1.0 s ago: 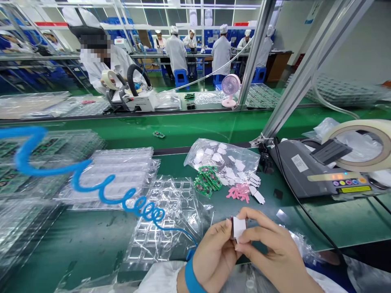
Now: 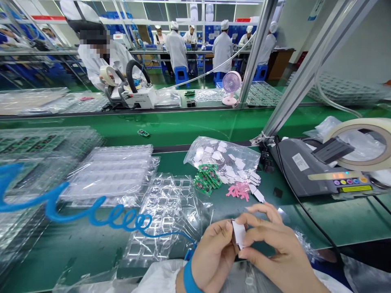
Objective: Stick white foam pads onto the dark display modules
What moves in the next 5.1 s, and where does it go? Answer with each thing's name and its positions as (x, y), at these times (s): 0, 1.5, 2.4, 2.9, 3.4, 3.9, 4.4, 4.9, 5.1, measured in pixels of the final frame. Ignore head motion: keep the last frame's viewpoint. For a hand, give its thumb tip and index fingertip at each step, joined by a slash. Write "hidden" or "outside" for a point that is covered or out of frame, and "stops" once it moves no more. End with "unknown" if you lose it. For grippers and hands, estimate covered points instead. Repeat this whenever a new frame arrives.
dark display module in clear frame: (235, 238) hidden (242, 223) (190, 212) (181, 207) (207, 218) (239, 235) hidden hidden
white foam pad: (239, 234) hidden hidden hidden (178, 207) (205, 218) (238, 233) hidden hidden
green circuit board: hidden hidden hidden hidden (219, 199) (229, 233) (267, 227) (232, 241) (234, 241)
right hand: (238, 245)/(249, 251) (348, 192)/(340, 198) (250, 215)/(253, 228) (216, 191)/(213, 191) (222, 202)/(224, 205) (242, 235)/(229, 235) (271, 241)/(268, 230) (254, 245)/(246, 246) (251, 242)/(243, 250)

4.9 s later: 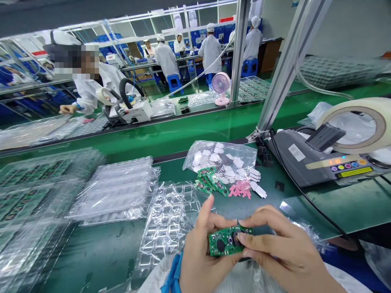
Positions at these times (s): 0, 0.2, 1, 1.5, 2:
green circuit board: (229, 241) (231, 241) (195, 136) (180, 134) (167, 137)
left hand: (237, 253)/(212, 195) (241, 258)/(216, 197) (195, 136)/(193, 135) (181, 122)/(177, 121) (189, 210)/(189, 209)

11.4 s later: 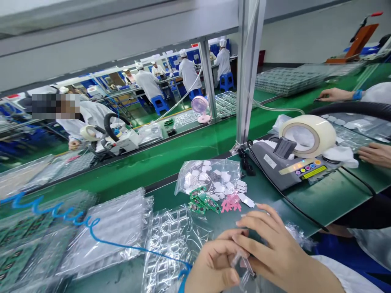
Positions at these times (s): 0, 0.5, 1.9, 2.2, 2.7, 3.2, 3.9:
clear plastic frame: (243, 269) (208, 274) (240, 280) (231, 266) (221, 257) (220, 253) (223, 250)
dark display panel: hidden (232, 251) (239, 243) (238, 242) (237, 243) (240, 232) (227, 247)
left hand: (242, 279)/(247, 257) (198, 273)/(222, 262) outside/(247, 260) (226, 272)/(239, 254) (211, 250)/(231, 248) (212, 249)/(229, 241) (226, 257)/(216, 243)
right hand: (249, 248)/(237, 245) (243, 281)/(232, 237) (244, 232)/(245, 242) (253, 246)/(256, 256) (261, 243)/(254, 225) (248, 245)/(242, 226) (229, 258)/(235, 244)

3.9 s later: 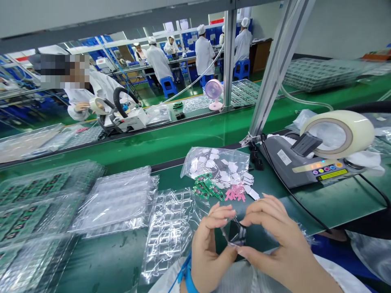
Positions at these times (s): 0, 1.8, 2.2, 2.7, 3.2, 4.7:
clear plastic frame: (233, 234) (227, 228) (239, 244) (244, 251) (252, 249) (238, 232)
dark display panel: (237, 231) (227, 228) (239, 244) (244, 251) (252, 249) (238, 232)
white foam pad: hidden (256, 198) (254, 223) (253, 233) (256, 229) (243, 217)
left hand: (234, 240)/(228, 226) (222, 223)/(231, 217) (232, 244)/(247, 234) (237, 250)/(252, 240) (249, 251)/(257, 241) (233, 232)/(243, 224)
right hand: (239, 242)/(247, 230) (253, 204)/(251, 197) (258, 220)/(244, 223) (245, 223)/(237, 228) (256, 224)/(248, 220) (279, 222)/(277, 231)

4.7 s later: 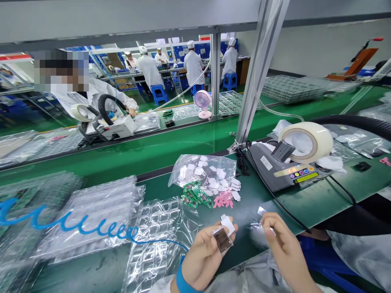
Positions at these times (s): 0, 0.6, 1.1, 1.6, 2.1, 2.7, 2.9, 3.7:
clear plastic frame: (222, 239) (222, 262) (223, 254) (220, 258) (216, 252) (222, 246) (229, 251) hidden
dark display panel: (222, 239) (222, 262) (223, 254) (220, 257) (216, 253) (222, 246) (229, 251) hidden
white foam pad: (227, 224) (230, 239) (226, 233) (227, 237) (228, 240) (244, 212) (247, 244) (229, 267)
pink connector strip: hidden (223, 200) (230, 238) (221, 239) (213, 240) (220, 233) (228, 238) hidden
left hand: (217, 240)/(228, 231) (216, 265)/(230, 250) (218, 256)/(230, 245) (222, 252)/(230, 252) (210, 249)/(226, 243) (214, 237)/(234, 239) (219, 240)/(239, 248) (222, 256)/(237, 264)
right hand: (263, 226)/(261, 235) (222, 203)/(224, 202) (232, 231)/(233, 239) (222, 234)/(223, 248) (229, 225)/(224, 230) (250, 220)/(240, 208) (253, 263)/(247, 241) (231, 286)/(227, 279)

